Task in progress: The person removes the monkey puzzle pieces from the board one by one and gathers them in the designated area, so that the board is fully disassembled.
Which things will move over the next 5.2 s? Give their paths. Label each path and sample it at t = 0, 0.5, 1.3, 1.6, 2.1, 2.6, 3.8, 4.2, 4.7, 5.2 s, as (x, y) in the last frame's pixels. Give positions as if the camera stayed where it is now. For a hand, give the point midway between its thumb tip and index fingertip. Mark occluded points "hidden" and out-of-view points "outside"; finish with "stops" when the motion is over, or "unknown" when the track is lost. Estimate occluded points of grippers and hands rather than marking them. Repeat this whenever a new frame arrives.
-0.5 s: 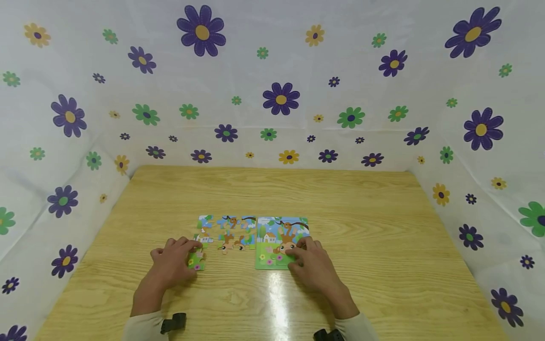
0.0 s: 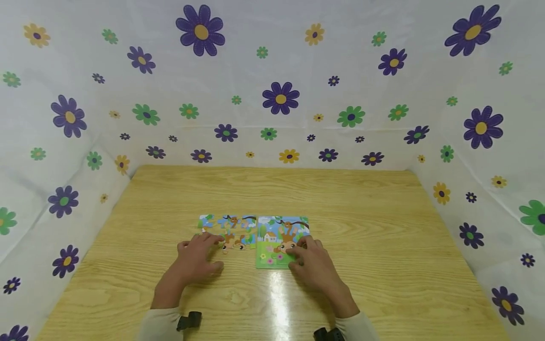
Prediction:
puzzle piece with monkey mouth and grass: (283, 259) (283, 259) (283, 259) (284, 258) (285, 258) (285, 256) (241, 258) (226, 261) (222, 262) (220, 264)
left hand: (225, 248) (250, 249) (280, 249) (282, 253) (282, 254) (281, 252) (238, 255) (224, 260) (222, 257) (249, 250)

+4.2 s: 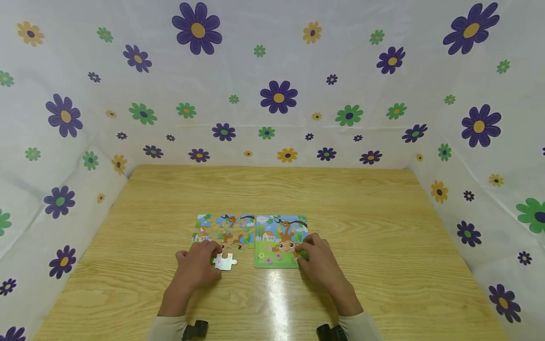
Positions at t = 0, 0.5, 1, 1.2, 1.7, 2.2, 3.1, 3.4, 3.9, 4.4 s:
green corner puzzle piece with yellow flower: hidden hidden hidden (301, 257) (301, 257) (301, 258) (301, 257) (301, 258) (290, 258) (266, 259)
left hand: (222, 259) (220, 257) (247, 249) (260, 249) (288, 253) (293, 253) (295, 253) (295, 254) (285, 256) (264, 257)

